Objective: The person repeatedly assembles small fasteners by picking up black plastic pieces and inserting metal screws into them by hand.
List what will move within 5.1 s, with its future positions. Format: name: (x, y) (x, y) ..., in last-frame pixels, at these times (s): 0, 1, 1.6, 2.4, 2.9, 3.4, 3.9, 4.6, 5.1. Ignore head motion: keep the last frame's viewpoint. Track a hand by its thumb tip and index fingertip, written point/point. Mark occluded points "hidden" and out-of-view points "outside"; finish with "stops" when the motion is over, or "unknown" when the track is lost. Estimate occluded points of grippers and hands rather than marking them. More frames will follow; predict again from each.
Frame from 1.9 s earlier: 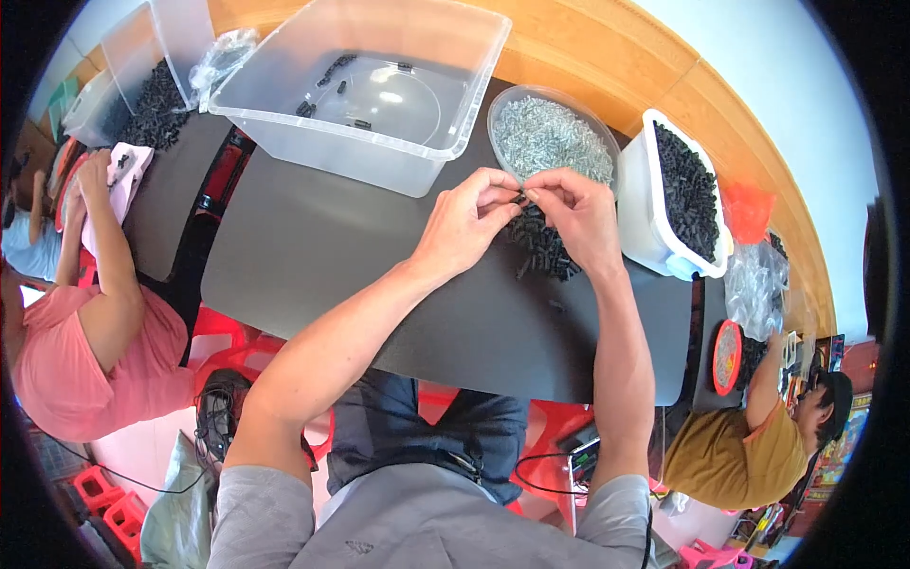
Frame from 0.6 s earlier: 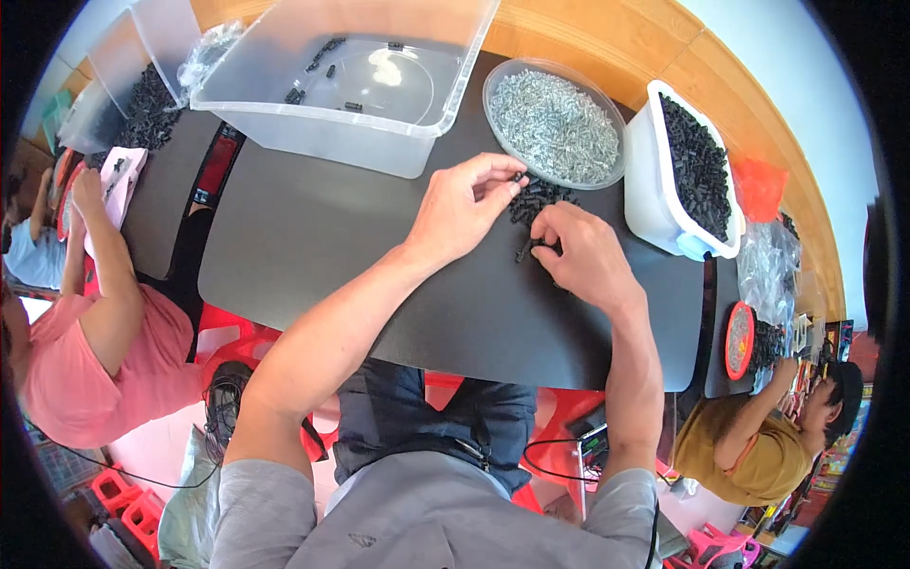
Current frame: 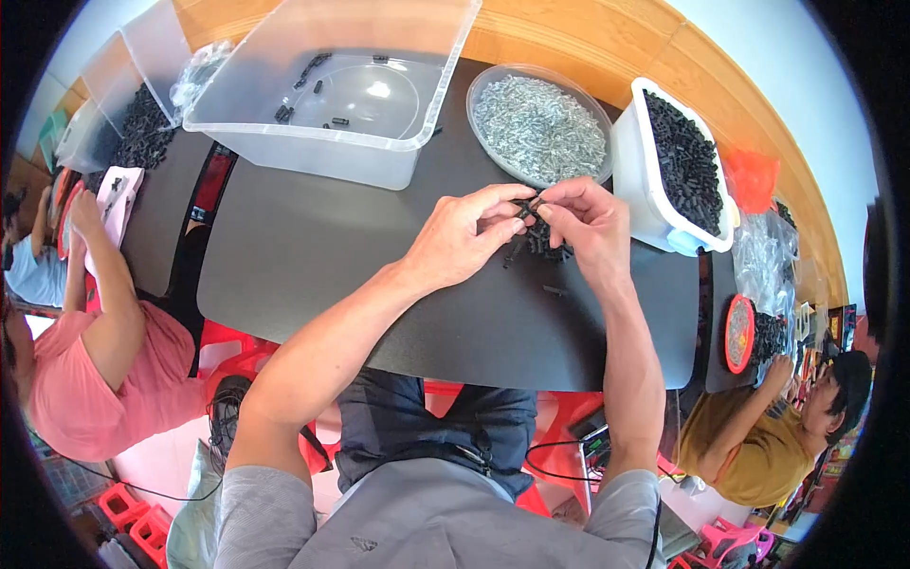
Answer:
black plastic sleeve: (523, 211) (521, 218) (524, 224) (515, 220) (512, 218) (456, 54) hidden hidden hidden
black plastic sleeve: hidden hidden hidden hidden hidden hidden hidden (550, 233) (519, 218)
left hand: (517, 224)/(526, 188) (517, 234)/(527, 193) (523, 240)/(526, 204) (515, 235)/(514, 202) (512, 232)/(510, 204) (500, 203)/(504, 172) (497, 196)/(501, 179) (513, 219)/(518, 201) (512, 223)/(517, 212)
right hand: (544, 206)/(543, 195) (535, 211)/(532, 204) (534, 212)/(541, 208) (521, 216)/(511, 225) (521, 212)/(513, 227) (475, 74)/(476, 52) (571, 242)/(565, 237) (556, 243)/(556, 233) (529, 224)/(530, 215)

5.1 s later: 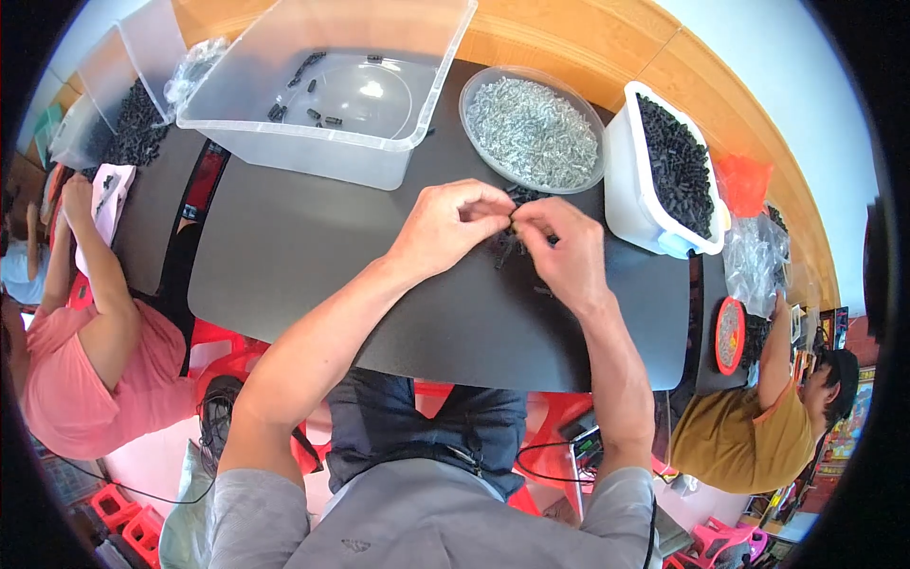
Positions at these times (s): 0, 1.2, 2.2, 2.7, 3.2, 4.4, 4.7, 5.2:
black plastic sleeve: (512, 218) (496, 190) (487, 178) (489, 177) (492, 177) (486, 172) (499, 186) (512, 203)
small metal screw: hidden hidden hidden (543, 130) (493, 169) hidden hidden hidden
black plastic pin: hidden hidden hidden hidden hidden (532, 221) (528, 207) (524, 200)
left hand: (505, 222)/(510, 212) (494, 185)/(495, 176) (486, 187)/(491, 172) (489, 187)/(494, 171) (490, 190)/(492, 170) (485, 182)/(490, 164) (497, 193)/(502, 176) (507, 212)/(510, 193)
right hand: (522, 224)/(523, 215) (509, 187)/(508, 175) (541, 138)/(539, 131) (546, 128)/(549, 127) (510, 170)/(499, 166) (543, 227)/(541, 216) (542, 207)/(534, 195) (536, 199)/(527, 188)

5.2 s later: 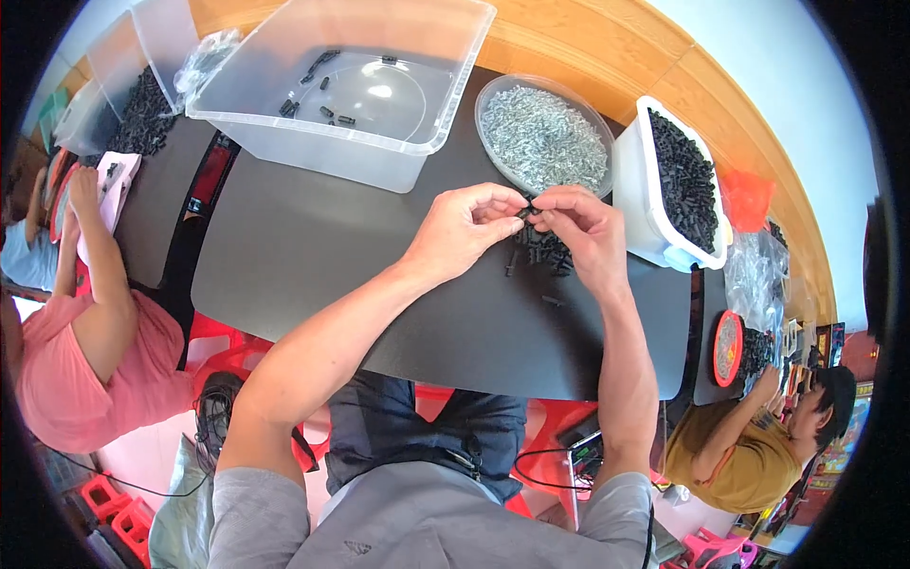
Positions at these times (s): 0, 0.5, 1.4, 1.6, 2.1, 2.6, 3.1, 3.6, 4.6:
right hand: (546, 210)/(538, 199) (546, 212)/(542, 198) (545, 211)/(540, 204) (543, 214)/(537, 206) (536, 213)/(531, 201) (537, 207)/(529, 195) (534, 209)/(525, 203) (524, 220)/(516, 222) (527, 210)/(512, 208)

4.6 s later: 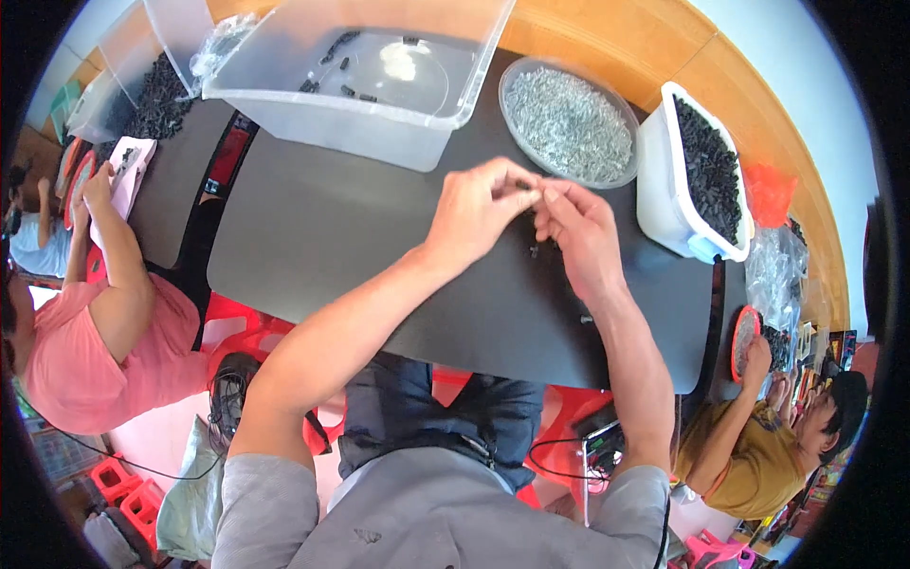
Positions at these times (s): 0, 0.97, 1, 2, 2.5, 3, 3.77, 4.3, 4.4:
black plastic sleeve: (528, 186) (514, 162) (517, 163) (515, 167) (518, 178) (528, 164) (533, 206) (528, 209) (524, 206)
left hand: (534, 194)/(528, 182) (528, 175)/(528, 170) (530, 175)/(530, 169) (525, 177)/(529, 170) (528, 191)/(530, 182) (532, 178)/(535, 170) (544, 217)/(531, 204) (534, 220)/(527, 207) (534, 216)/(529, 204)
right hand: (550, 187)/(535, 185) (524, 432)/(523, 419) (515, 433)/(514, 419) (451, 365)/(455, 357) (479, 404)/(471, 397) (591, 267)/(588, 250) (552, 202)/(547, 195) (548, 210)/(543, 201) (548, 211)/(543, 202)

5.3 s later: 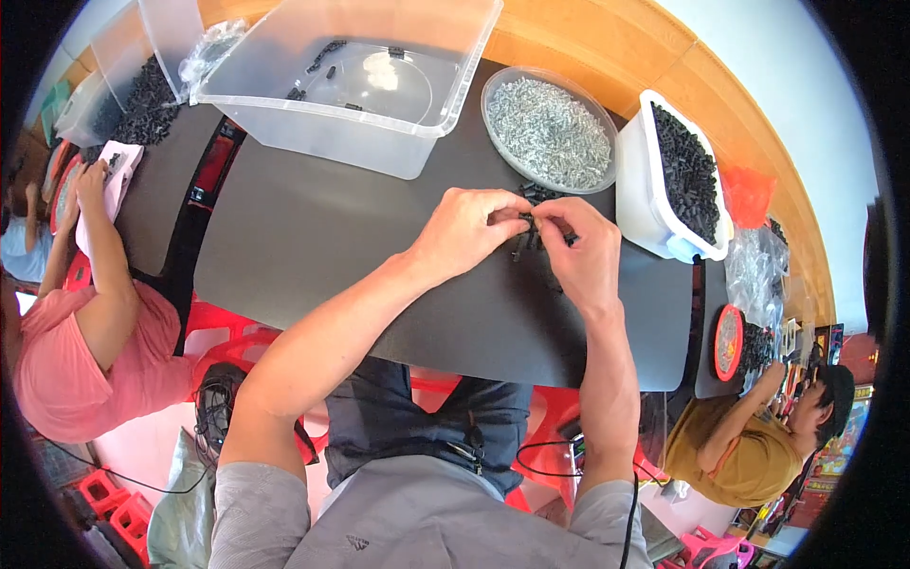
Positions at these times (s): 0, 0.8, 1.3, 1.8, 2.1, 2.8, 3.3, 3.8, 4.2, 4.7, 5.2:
black plastic sleeve: (525, 216) (510, 182) (514, 194) (524, 206) (521, 208) (521, 205) (526, 212) (524, 216) (522, 217) (527, 217) (525, 225)
black plastic pin: hidden hidden (547, 231) (542, 214) (531, 215) (539, 204) (542, 206) (535, 209) (530, 211) hidden hidden
left hand: (522, 225)/(524, 207) (508, 191)/(507, 176) (515, 203)/(513, 186) (522, 218)/(526, 201) (521, 215)/(524, 202) (518, 213)/(518, 198) (524, 223)/(522, 208) (523, 224)/(522, 211) (519, 225)/(520, 212) (527, 228)/(528, 197) (525, 242)/(529, 208)
right hand: (545, 217)/(542, 208) (579, 235)/(577, 228) (554, 235)/(555, 231) (545, 220)/(551, 212) (535, 222)/(540, 210) (548, 211)/(546, 193) (546, 209)/(544, 193) (544, 215)/(542, 204) (538, 216)/(534, 207) (542, 212)/(534, 207) (536, 217)/(524, 216)

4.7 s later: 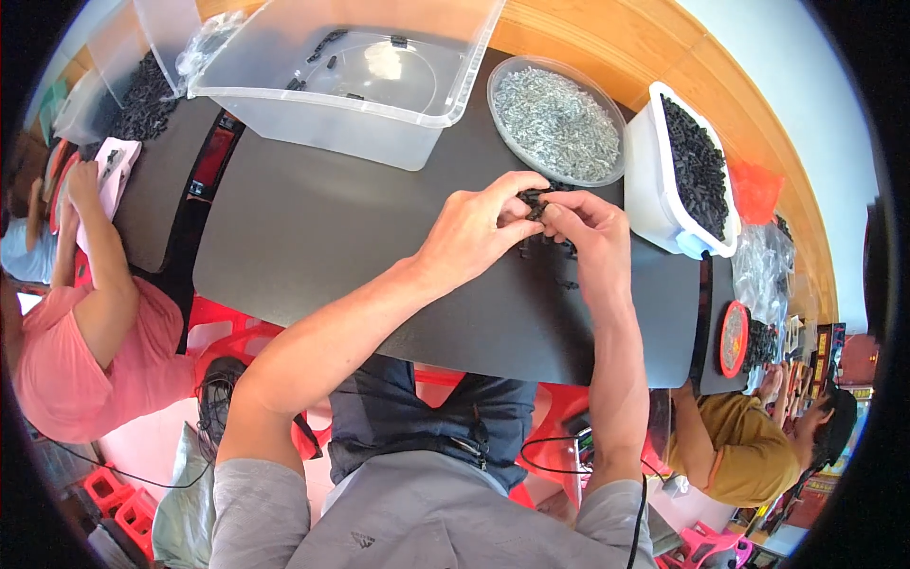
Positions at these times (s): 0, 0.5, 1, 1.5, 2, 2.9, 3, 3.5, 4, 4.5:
black plastic sleeve: (536, 212) (534, 220) (535, 221) (537, 221) (535, 222) (532, 224) (531, 225) (533, 224) (533, 225) (473, 28)
left hand: (535, 223)/(536, 191) (533, 237)/(538, 203) (533, 236)/(548, 199) (537, 242)/(547, 201) (537, 241)/(540, 204) (536, 244)/(537, 209) (535, 243)/(538, 210) (535, 239)/(538, 211) (534, 242)/(539, 210) (499, 178)/(504, 150)
right hand: (551, 206)/(542, 201) (545, 212)/(533, 210) (549, 207)/(538, 213) (552, 209)/(538, 213) (539, 227)/(530, 225) (541, 223)/(529, 227) (541, 224)/(529, 228) (547, 219)/(528, 230) (539, 229)/(529, 231) (503, 48)/(500, 32)

